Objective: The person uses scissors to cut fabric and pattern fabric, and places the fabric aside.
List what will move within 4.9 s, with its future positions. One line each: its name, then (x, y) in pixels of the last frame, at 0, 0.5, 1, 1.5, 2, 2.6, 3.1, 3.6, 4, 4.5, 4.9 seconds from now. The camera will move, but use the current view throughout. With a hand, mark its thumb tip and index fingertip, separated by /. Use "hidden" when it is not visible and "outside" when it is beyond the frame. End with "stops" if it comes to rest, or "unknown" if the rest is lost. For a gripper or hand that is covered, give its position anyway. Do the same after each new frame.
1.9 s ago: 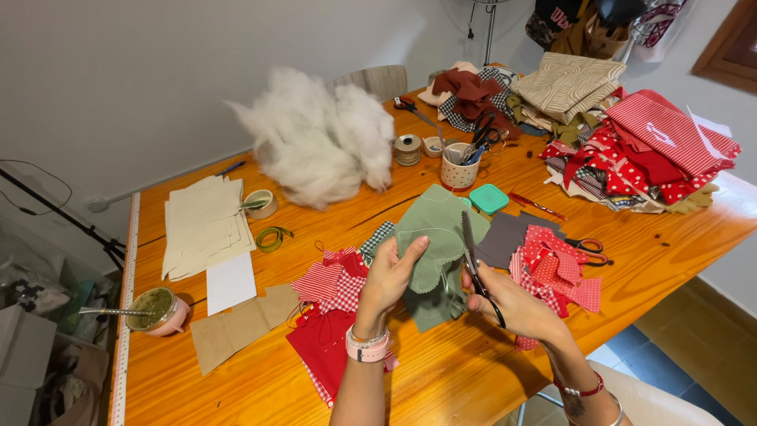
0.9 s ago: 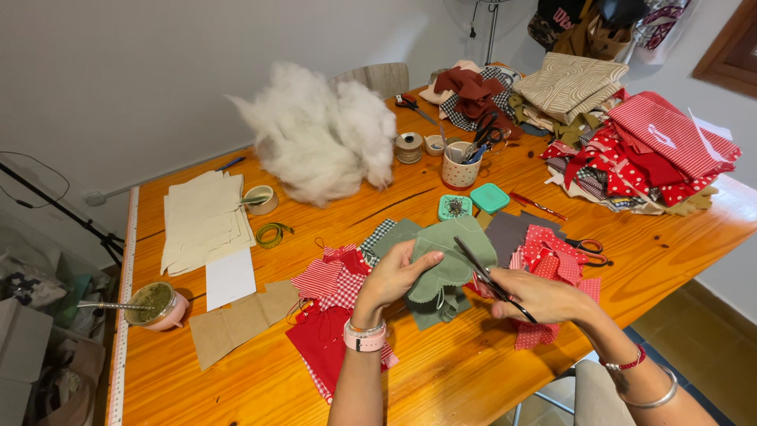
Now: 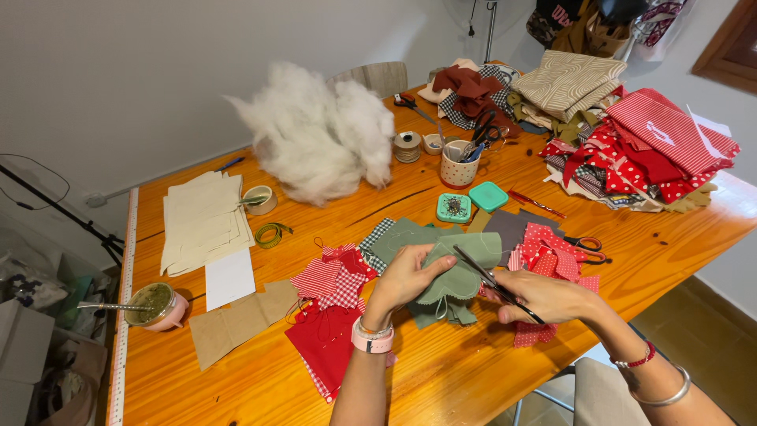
black-handled pinking shears: (493, 284) (489, 286) (485, 286) (488, 294) (477, 279) (456, 272) (575, 222) (485, 271) (500, 247) (514, 257) (466, 296)
green fabric heart piece: (454, 267) (454, 268) (456, 276) (463, 284) (458, 279) (359, 241) (323, 271) stops
green fabric mitten piece: (405, 238) (405, 238) (405, 238) (405, 238) (405, 238) (405, 238) (405, 238) (437, 275) (461, 275) (451, 222) (464, 223)
green fabric offcut with triangular ends: hidden hidden hidden hidden hidden (459, 317) (551, 244) (563, 238) stops
left hand: (459, 261)/(455, 269) (448, 259)/(443, 262) (465, 268)/(451, 275) (462, 259)/(457, 272) (456, 257)/(459, 264) (338, 228)/(334, 223) (432, 294)/(413, 259) (431, 281)/(423, 274) (430, 243)/(435, 222) (438, 225)/(431, 214) (443, 238)/(441, 222)
right hand: (494, 319)/(496, 302) (488, 329)/(495, 309) (481, 315)/(481, 300) (476, 328)/(486, 315) (466, 308)/(474, 304) (447, 298)/(454, 294) (543, 235)/(568, 239) (465, 290)/(476, 292) (468, 268)/(489, 265) (492, 273)/(487, 266) (475, 318)/(445, 304)

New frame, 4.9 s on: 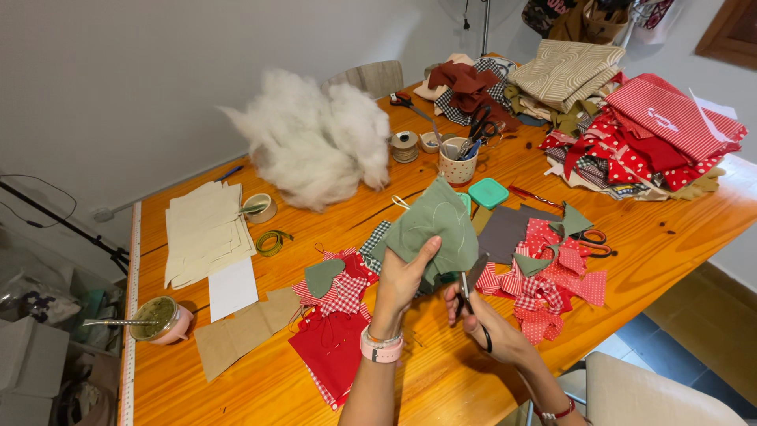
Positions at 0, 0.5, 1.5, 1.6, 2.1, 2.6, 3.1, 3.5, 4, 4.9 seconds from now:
black-handled pinking shears: (465, 296) (454, 288) (464, 274) (465, 275) (467, 280) (476, 279) (481, 279) stops
green fabric mitten piece: (435, 230) (420, 225) (423, 235) (424, 235) (421, 243) (417, 246) (412, 250) (409, 246) (410, 265) (383, 277)
left hand: (437, 238)/(436, 222) (425, 232)/(419, 220) (438, 240)/(436, 232) (437, 240)/(436, 230) (438, 251)/(440, 244) (433, 251)/(436, 250) (427, 243)/(431, 248) (416, 225)/(426, 223) (432, 236)/(432, 239) (422, 237)/(412, 223)
right hand: (473, 317)/(445, 304) (456, 307)/(438, 301) (468, 275)/(448, 299) (458, 286)/(452, 300) (466, 290)/(454, 298) (471, 294)/(467, 293) (468, 299)/(479, 296) (464, 308)/(480, 307) (482, 307)/(469, 298) (486, 330)/(492, 308)

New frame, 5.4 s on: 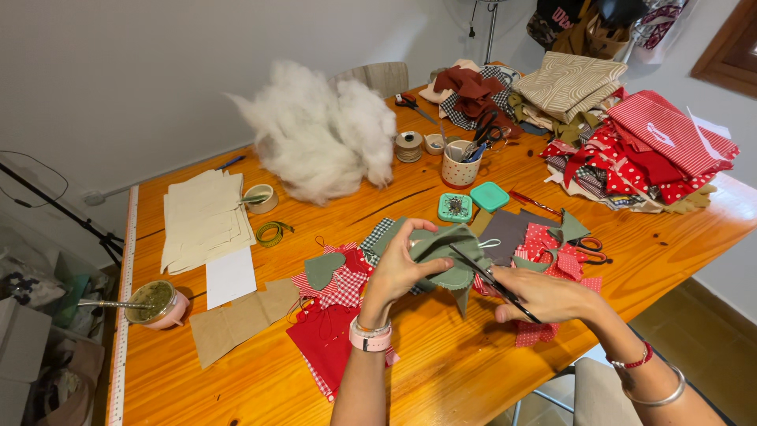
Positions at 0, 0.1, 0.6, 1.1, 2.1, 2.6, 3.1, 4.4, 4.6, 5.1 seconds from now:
black-handled pinking shears: (490, 280) (489, 280) (488, 279) (531, 230) (521, 202) (495, 304) (492, 286) (496, 287) (533, 275) (516, 225)
left hand: (444, 263)/(428, 224) (445, 262)/(429, 223) (444, 254)/(431, 223) (446, 248)/(443, 236) (452, 244)/(441, 227) (452, 245)/(435, 229) (453, 253)/(417, 213) (447, 254)/(437, 217) (436, 236)/(435, 234) (434, 224)/(430, 223)
right hand: (490, 319)/(489, 293) (487, 314)/(484, 292) (489, 314)/(480, 286) (492, 260)/(506, 249) (489, 227)/(500, 216) (492, 334)/(500, 330) (492, 313)/(490, 306) (499, 327)/(495, 297) (520, 309)/(513, 297) (477, 256)/(493, 244)

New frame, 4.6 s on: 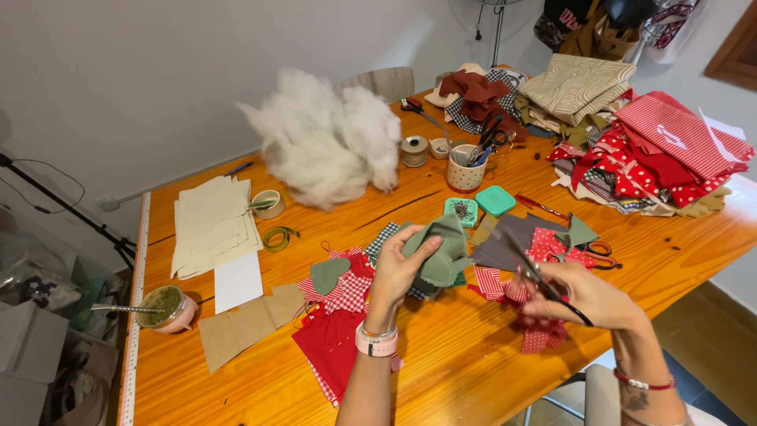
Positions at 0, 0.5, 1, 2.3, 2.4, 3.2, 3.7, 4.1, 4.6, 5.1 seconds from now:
black-handled pinking shears: (537, 277) (519, 227) (511, 238) (522, 235) (538, 261) (481, 300) (466, 276) (456, 273) (459, 275) (459, 266)
green fabric mitten piece: (441, 251) (445, 252) (446, 249) (462, 254) (457, 253) (463, 262) (454, 249) (448, 252) (448, 252) (441, 261)
left hand: (439, 239)/(439, 236) (437, 226)/(433, 225) (424, 230)/(425, 217) (473, 260)/(464, 237) (463, 250)/(459, 233) (469, 258)/(455, 253) (461, 245)/(452, 238) (442, 248)/(437, 238) (448, 248)/(433, 232) (450, 239)/(444, 241)
right hand: (524, 312)/(517, 299) (480, 259)/(497, 246) (481, 267)/(494, 255) (491, 256)/(504, 250) (500, 282)/(508, 275) (479, 309)/(462, 301) (462, 290)/(446, 293) (455, 284)/(435, 296) (444, 288)/(440, 289) (455, 280)/(451, 292)

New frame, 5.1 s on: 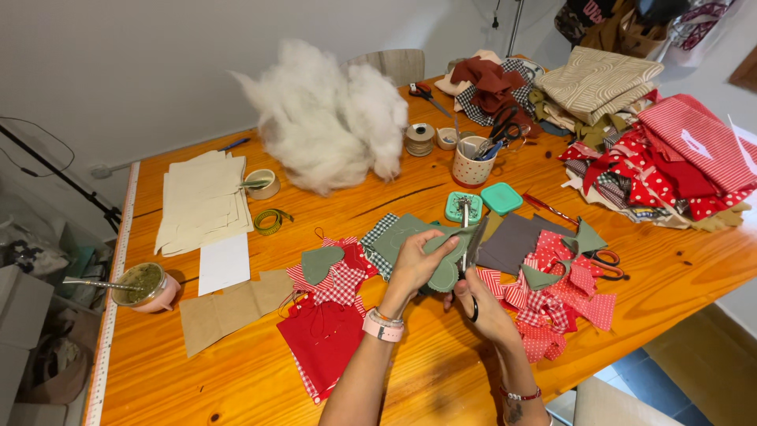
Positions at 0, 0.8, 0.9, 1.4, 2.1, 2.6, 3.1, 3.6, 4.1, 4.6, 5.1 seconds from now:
black-handled pinking shears: (464, 267) (460, 290) (456, 288) (454, 289) (467, 298) (467, 298) (476, 305) (478, 295) (490, 302) (504, 316) (523, 305)
green fabric mitten piece: (445, 260) (424, 266) (419, 269) (418, 259) (434, 251) (436, 256) (442, 263) (446, 266) (465, 287) (484, 304) (489, 309)
left hand: (458, 238)/(449, 238) (442, 238)/(439, 238) (446, 245)/(440, 246) (428, 226)/(409, 238) (437, 243)/(439, 238) (439, 250)/(437, 251) (449, 265)/(446, 264) (452, 263)/(450, 263) (473, 267)/(441, 273) (497, 284)/(471, 290) (506, 292)/(482, 298)
right hand: (459, 282)/(452, 294) (451, 308)/(451, 308) (450, 304)/(447, 307) (443, 310)/(450, 313) (457, 323)/(460, 324) (456, 318)/(461, 319) (473, 332)/(470, 325) (467, 324)/(483, 321) (480, 324)/(489, 323) (489, 338)/(487, 328) (505, 330)/(509, 336)

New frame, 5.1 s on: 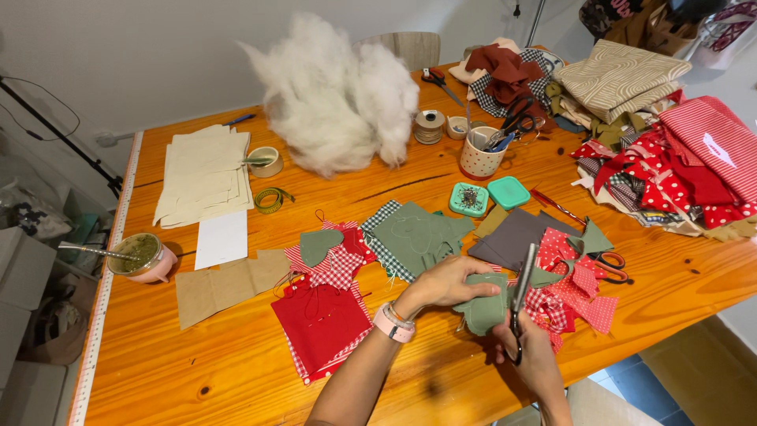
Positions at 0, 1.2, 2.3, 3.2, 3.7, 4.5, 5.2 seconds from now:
black-handled pinking shears: (518, 303) (507, 276) (487, 214) (494, 308) (464, 290) (455, 292) (456, 294)
green fabric mitten piece: (483, 304) (333, 228) (328, 234) stops
green fabric with stitched star: (420, 238) (420, 238) (450, 264) (437, 266) (432, 247) (433, 253) (431, 266)
long green fabric offcut: hidden (505, 272) (535, 268) stops
left hand: (502, 288)/(477, 293) (340, 236)/(314, 210) (441, 250)/(434, 213) (433, 247)/(433, 248) (428, 228)/(427, 217) (445, 245)/(434, 241) (448, 239)/(435, 226)
right hand: (498, 327)/(501, 333) (480, 291)/(484, 275) (454, 239)/(474, 232) (491, 332)/(473, 311) (460, 314)/(460, 317) (447, 299)/(440, 306) (450, 309)/(446, 317)

